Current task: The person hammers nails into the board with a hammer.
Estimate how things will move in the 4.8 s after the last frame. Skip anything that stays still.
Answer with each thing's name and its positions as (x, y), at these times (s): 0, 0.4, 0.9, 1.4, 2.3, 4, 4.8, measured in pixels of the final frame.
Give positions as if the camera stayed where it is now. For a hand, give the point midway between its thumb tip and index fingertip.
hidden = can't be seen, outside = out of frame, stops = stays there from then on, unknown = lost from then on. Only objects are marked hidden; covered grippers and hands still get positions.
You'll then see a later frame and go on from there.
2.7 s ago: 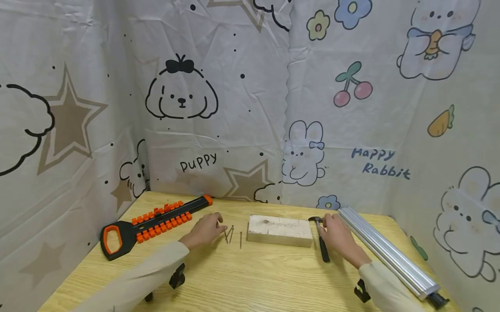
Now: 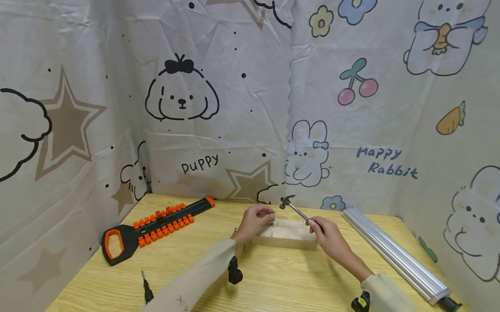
claw hammer with black grip: (301, 214) (298, 213) (301, 200) (308, 203) (322, 214) hidden (320, 212)
thin metal nail: (273, 222) (275, 221) (275, 221) (282, 219) (299, 222) stops
left hand: (273, 213) (276, 214) (276, 215) (282, 212) (298, 216) stops
right hand: (306, 222) (304, 222) (305, 214) (312, 214) (327, 221) unknown

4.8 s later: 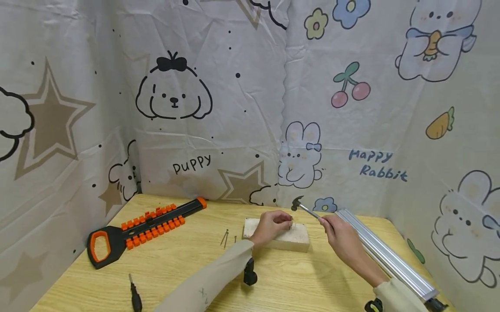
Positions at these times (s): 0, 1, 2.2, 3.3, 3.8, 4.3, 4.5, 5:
claw hammer with black grip: (312, 214) hidden (317, 228) (321, 219) (313, 213) (306, 210) stops
thin metal nail: (223, 237) (223, 237) (223, 237) (231, 224) (266, 220) (276, 222) (280, 221) (283, 222)
left hand: (291, 219) (292, 221) (227, 220) (235, 215) (269, 211) (278, 216) (281, 215) (284, 216)

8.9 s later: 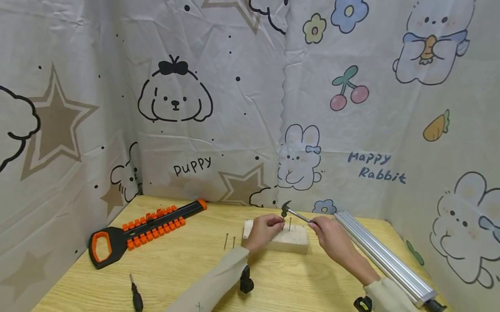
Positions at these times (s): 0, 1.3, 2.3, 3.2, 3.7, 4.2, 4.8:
claw hammer with black grip: (302, 218) (310, 223) (311, 222) (302, 220) stops
thin metal nail: (226, 241) (226, 241) hidden (265, 220) (274, 222) stops
left hand: (283, 222) (250, 207) unknown
right hand: (310, 221) (305, 230) (309, 231) (302, 228) stops

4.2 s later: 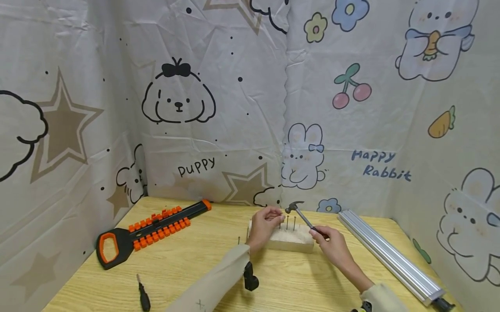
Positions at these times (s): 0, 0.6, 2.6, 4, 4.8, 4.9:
claw hammer with black grip: (305, 220) (307, 221) (303, 211) (301, 217) (302, 214) (306, 206)
right hand: (308, 228) (310, 228) (309, 217) (309, 222) (309, 219) (311, 216)

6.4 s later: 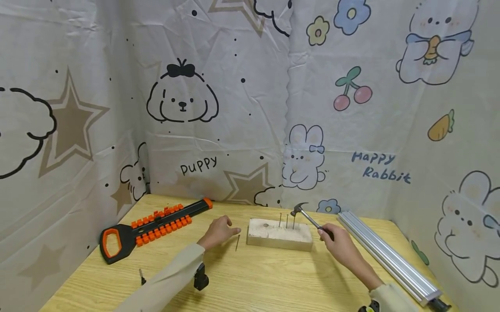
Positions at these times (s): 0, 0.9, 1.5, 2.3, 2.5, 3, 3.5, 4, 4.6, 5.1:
claw hammer with black grip: (312, 222) (309, 223) (308, 222) (307, 220) (305, 220) (302, 220) (301, 220) (300, 219) (299, 199) (298, 197)
thin metal nail: (237, 243) (237, 237) (235, 230) (266, 216) (269, 218) (274, 220) stops
left hand: (236, 225) (234, 241) (237, 227) (269, 210) (271, 210) (274, 215) stops
right hand: (316, 231) (314, 232) (313, 230) (311, 228) (309, 228) (306, 228) (305, 228) (303, 227) (303, 212) (302, 208)

